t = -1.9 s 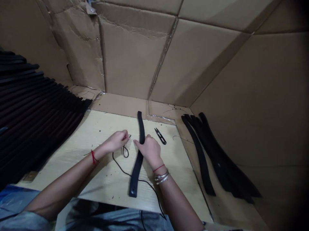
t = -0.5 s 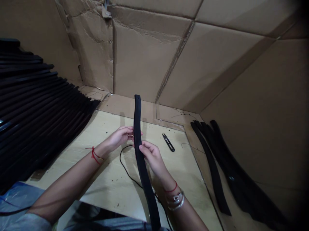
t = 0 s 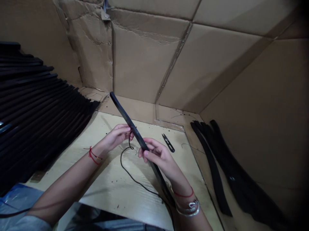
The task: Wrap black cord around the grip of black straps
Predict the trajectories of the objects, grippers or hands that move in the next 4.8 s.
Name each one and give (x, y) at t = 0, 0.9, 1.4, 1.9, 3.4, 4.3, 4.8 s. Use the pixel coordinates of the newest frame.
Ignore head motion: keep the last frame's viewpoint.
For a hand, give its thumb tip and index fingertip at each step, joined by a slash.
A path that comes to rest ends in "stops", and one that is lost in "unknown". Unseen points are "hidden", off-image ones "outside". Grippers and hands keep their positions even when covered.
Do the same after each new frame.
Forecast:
curved black strap: (143, 145) (136, 164) (137, 154) (138, 155) (138, 160) (136, 155) (135, 153)
black cord: (133, 179) (136, 189) (138, 192) (144, 195) (155, 187) (148, 188) (148, 188)
left hand: (132, 129)/(134, 132) (144, 144)/(146, 146) (142, 136)/(142, 142) (138, 127)/(137, 133) (147, 146)/(150, 157) (143, 142)/(145, 155) (141, 140)/(143, 154)
right hand: (142, 151)/(139, 141) (139, 159)/(132, 161) (138, 143)/(131, 144) (146, 141)/(146, 146) (151, 139)/(149, 142) (146, 142)/(148, 147) (146, 143)/(150, 148)

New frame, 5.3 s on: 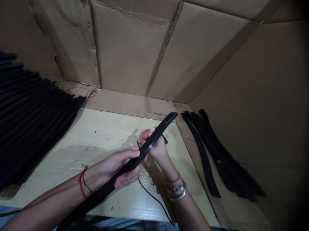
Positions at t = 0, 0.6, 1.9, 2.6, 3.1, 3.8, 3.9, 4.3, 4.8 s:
curved black strap: (133, 164) (124, 156) (114, 149) (127, 172) (132, 173) (116, 149) (118, 150) (118, 150) (120, 152)
black cord: (151, 194) (164, 175) (160, 180) (155, 189) (196, 175) (173, 176) (170, 177) (153, 176) (145, 183)
left hand: (139, 149)/(143, 161) (138, 139)/(137, 142) (123, 140)/(129, 149) (136, 164)/(143, 177) (142, 159)/(145, 170) (127, 126)/(124, 131) (129, 127)/(125, 133) (130, 129)/(126, 134) (132, 133)/(128, 138)
right hand: (139, 139)/(141, 141) (166, 143)/(176, 153) (145, 155)/(157, 162) (132, 142)/(144, 145) (180, 116)/(201, 116) (163, 153)/(176, 163) (158, 150)/(171, 159) (141, 135)/(139, 129) (130, 135)/(130, 140)

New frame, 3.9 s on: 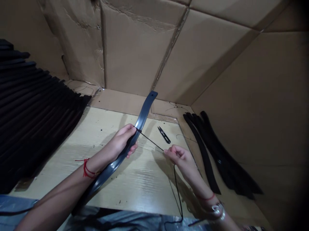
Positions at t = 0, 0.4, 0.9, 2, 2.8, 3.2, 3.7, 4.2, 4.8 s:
curved black strap: (127, 148) (126, 148) (127, 150) (132, 152) (130, 156) (131, 154) (137, 152) (134, 153) (131, 153)
black cord: (175, 175) (160, 173) (153, 179) (157, 182) (156, 181) (155, 179) (161, 180) (158, 180) (157, 181)
left hand: (138, 126)/(133, 132) (138, 128)/(133, 133) (139, 132)/(134, 137) (136, 139)/(139, 142) (138, 146)/(137, 142) (141, 139)/(141, 140) (145, 135)/(145, 137) (139, 131)/(142, 148) (137, 131)/(143, 150)
right hand: (164, 149)/(176, 158) (148, 134)/(145, 128) (138, 134)/(138, 138) (142, 133)/(142, 141) (142, 135)/(144, 141) (145, 134)/(146, 139) (152, 133)/(151, 136) (147, 137)/(146, 139) (145, 138)/(143, 141)

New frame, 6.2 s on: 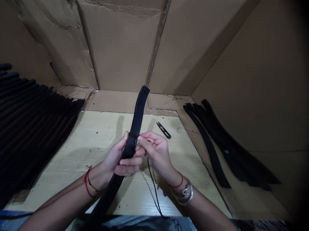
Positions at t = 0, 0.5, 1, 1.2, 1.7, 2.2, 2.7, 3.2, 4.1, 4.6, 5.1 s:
left hand: (135, 134)/(133, 152) (130, 130)/(130, 152) (134, 130)/(129, 153) (133, 129)/(134, 153) (131, 132)/(135, 146) (140, 137)/(138, 140) (136, 135)/(132, 143) (142, 139)/(142, 148) (139, 136)/(138, 156) (139, 137)/(138, 150) (141, 141)/(138, 139)
right hand: (137, 136)/(139, 139) (137, 135)/(139, 139) (139, 138)/(140, 140) (140, 136)/(141, 139) (141, 136)/(139, 136) (141, 133)/(140, 137) (142, 135)/(142, 136) (140, 133)/(139, 138) (141, 137)/(134, 138) stops

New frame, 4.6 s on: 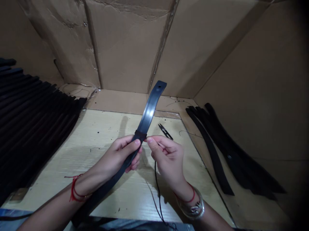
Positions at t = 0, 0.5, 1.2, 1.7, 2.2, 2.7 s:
curved black strap: (130, 157) (132, 158) (131, 158) (132, 155) (136, 161) (130, 158)
left hand: (143, 139)/(141, 152) (144, 143)/(140, 141) (140, 137)/(139, 146) (142, 139)/(140, 148) (141, 141)/(146, 154) (139, 139)/(137, 150)
right hand: (147, 138)/(144, 143) (146, 137)/(139, 139) (145, 138)/(142, 136) (143, 135)/(144, 141) (150, 141)/(139, 137) (142, 136)/(142, 139)

